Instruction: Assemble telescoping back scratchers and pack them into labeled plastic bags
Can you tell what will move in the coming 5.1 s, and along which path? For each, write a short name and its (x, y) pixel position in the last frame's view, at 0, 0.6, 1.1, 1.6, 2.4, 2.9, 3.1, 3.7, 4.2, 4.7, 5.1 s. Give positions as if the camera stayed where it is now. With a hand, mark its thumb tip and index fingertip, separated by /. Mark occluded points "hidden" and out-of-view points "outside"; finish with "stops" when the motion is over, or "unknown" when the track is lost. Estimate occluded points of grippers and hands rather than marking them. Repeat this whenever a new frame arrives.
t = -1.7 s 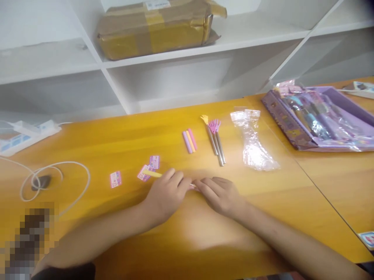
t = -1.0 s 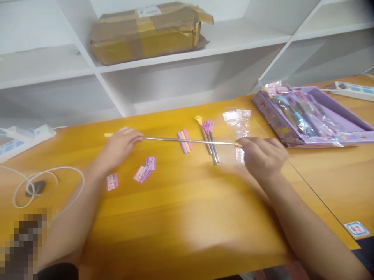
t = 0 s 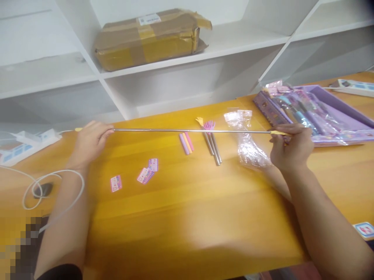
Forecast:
yellow telescoping back scratcher: (187, 131) (181, 132) (175, 149) (182, 180) (203, 189) (196, 169) (198, 169) (195, 168) (198, 167) (201, 172) (231, 160)
clear plastic bag: (247, 140) (247, 140) (247, 140) (247, 140) (247, 140) (245, 138) (244, 138) (286, 111) (201, 168) (171, 163) (154, 165)
left hand: (113, 131)/(113, 131) (103, 129)/(102, 128) (147, 150)/(150, 147) (182, 184)/(186, 182) (193, 205)/(187, 209) (189, 189)/(186, 194) (188, 187)/(188, 192) (188, 187)/(183, 191) (189, 189)/(192, 185) (192, 190)/(191, 190) (185, 181)/(194, 184)
right hand: (271, 134)/(277, 131) (273, 136)/(279, 136) (236, 154)/(235, 153) (197, 184)/(195, 183) (222, 168)/(213, 168) (241, 143)/(253, 135) (241, 143)/(252, 133) (275, 122)/(273, 132) (199, 172)/(199, 166) (199, 174)/(197, 174) (227, 166)/(225, 179)

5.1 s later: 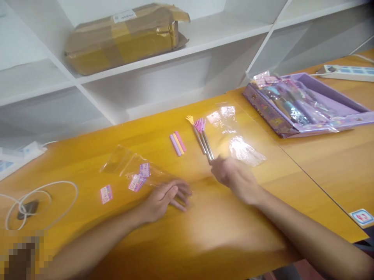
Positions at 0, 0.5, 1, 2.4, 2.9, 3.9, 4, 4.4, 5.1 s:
yellow telescoping back scratcher: (221, 162) (209, 179) (205, 178) (208, 175) (205, 178) (205, 175) (205, 175) (206, 175) (204, 178)
clear plastic bag: (143, 173) (122, 179) (131, 180) (149, 168) (148, 166) (152, 167) (151, 166) (151, 167) (144, 168)
left hand: (177, 187)/(187, 188) (161, 171)/(169, 167) (160, 170)/(168, 163) (166, 170)/(168, 171) (170, 172)/(173, 176) (170, 172)/(174, 180) (169, 172)/(173, 181) (169, 172)/(172, 180) (172, 173)/(177, 178)
right hand: (216, 169)/(217, 181) (200, 177)/(208, 188) (199, 178)/(199, 180) (202, 174)/(198, 175) (200, 178)/(196, 177) (201, 177)/(195, 176) (201, 176)/(195, 175) (203, 176)/(197, 175) (201, 181)/(195, 180)

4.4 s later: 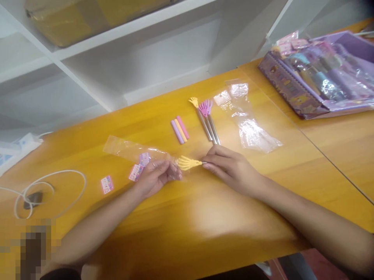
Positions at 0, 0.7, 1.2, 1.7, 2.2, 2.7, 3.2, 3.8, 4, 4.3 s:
yellow telescoping back scratcher: (210, 164) (209, 167) (209, 168) (205, 172) (193, 162) (184, 165) (176, 160) (171, 164) (167, 165) (166, 165)
clear plastic bag: (148, 157) (141, 158) (139, 159) (129, 160) (129, 152) (134, 153) (138, 154) (145, 155) (151, 158) (156, 161)
left hand: (169, 162)/(173, 170) (173, 163)/(178, 167) (173, 163)/(180, 164) (180, 172)/(184, 168) (170, 161)/(172, 162) (171, 162)/(173, 163) (166, 157)/(169, 158) (168, 159)/(173, 162) (173, 164)/(179, 169) (182, 175)/(191, 177)
right hand: (207, 166)/(200, 165) (205, 171)/(198, 169) (205, 170)/(199, 169) (199, 174)/(192, 165) (205, 168)/(201, 163) (201, 172)/(195, 170) (205, 171)/(201, 165) (206, 181)/(198, 178) (206, 185)/(199, 185) (204, 188)/(199, 189)

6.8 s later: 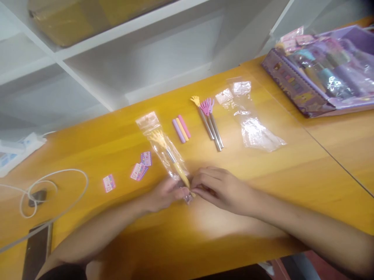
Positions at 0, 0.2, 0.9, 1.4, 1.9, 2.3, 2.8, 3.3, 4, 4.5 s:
yellow telescoping back scratcher: (174, 161) (174, 161) (173, 170) (178, 167) (182, 164) (185, 166) (186, 185) (185, 226) (171, 201) (168, 196)
clear plastic bag: (167, 154) (168, 154) (166, 160) (174, 162) (178, 159) (184, 162) (187, 183) (195, 221) (174, 196) (170, 192)
small pink label card: (136, 171) (136, 171) (136, 171) (136, 171) (136, 171) (136, 171) (136, 171) (131, 177) (193, 120) (189, 176)
left hand: (190, 190)/(192, 193) (195, 197)/(191, 192) (199, 201)/(197, 192) (198, 200)/(193, 207) (191, 194)/(192, 210) (189, 192)/(183, 210) (185, 179)/(184, 179) (184, 226)/(188, 216) (177, 180)/(177, 180) (179, 169)/(177, 164)
right hand: (195, 191)/(194, 190) (195, 191)/(194, 190) (190, 197)/(202, 196) (191, 194)/(195, 204) (194, 190)/(199, 205) (197, 191)/(194, 208) (196, 169)/(196, 176) (135, 182)/(130, 164) (192, 126)/(201, 132) (199, 174)/(196, 174)

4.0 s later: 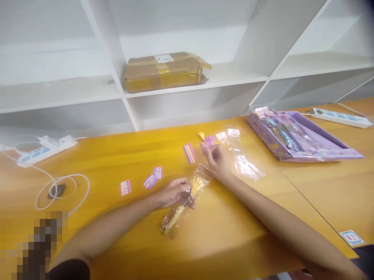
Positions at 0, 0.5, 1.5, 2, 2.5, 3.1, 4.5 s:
yellow telescoping back scratcher: (183, 205) (181, 201) (185, 204) (184, 205) (185, 206) (184, 206) (179, 217)
clear plastic bag: (186, 201) (182, 198) (186, 202) (186, 200) (187, 202) (187, 201) (179, 216)
small pink label card: (205, 146) (199, 186) (202, 180) (206, 183) (207, 182) (208, 183) (210, 173)
left hand: (191, 187)/(188, 189) (192, 179)/(188, 177) (196, 191)/(196, 184) (196, 191)/(198, 180) (197, 194)/(200, 179) (195, 194)/(197, 177) (196, 196)/(202, 188)
right hand: (204, 150)/(209, 156) (207, 187)/(204, 186) (206, 184)/(203, 182) (206, 184)/(203, 183) (207, 183)/(204, 182) (205, 183)/(206, 182) (205, 178)/(208, 178)

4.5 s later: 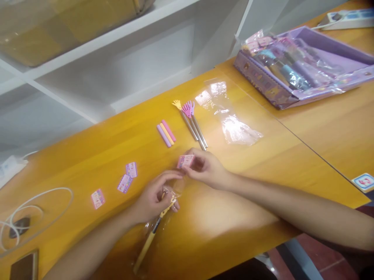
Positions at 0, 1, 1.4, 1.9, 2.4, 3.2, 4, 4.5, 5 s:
yellow telescoping back scratcher: (154, 231) (151, 233) (154, 225) (155, 223) (154, 224) (154, 221) (155, 224) (161, 229) (158, 233)
clear plastic bag: (155, 229) (154, 228) (156, 220) (157, 218) (156, 219) (156, 216) (157, 219) (162, 223) (159, 227)
small pink label card: (186, 161) (187, 159) (177, 168) (176, 165) (175, 169) (169, 172) (172, 177) (174, 178) (175, 182)
left hand: (175, 193)/(182, 179) (171, 192)/(180, 173) (165, 185)/(174, 166) (155, 177)/(171, 163) (153, 175)/(172, 163) (147, 172)/(167, 158) (161, 178)/(172, 161) (175, 184)/(179, 175) (174, 184)/(180, 182)
right hand: (181, 170)/(186, 166) (186, 162)/(186, 166) (184, 170)/(184, 174) (182, 168)/(180, 162) (182, 173)/(175, 166) (185, 174)/(174, 169) (181, 170)/(182, 171) (183, 173)/(175, 171) (182, 187)/(174, 184)

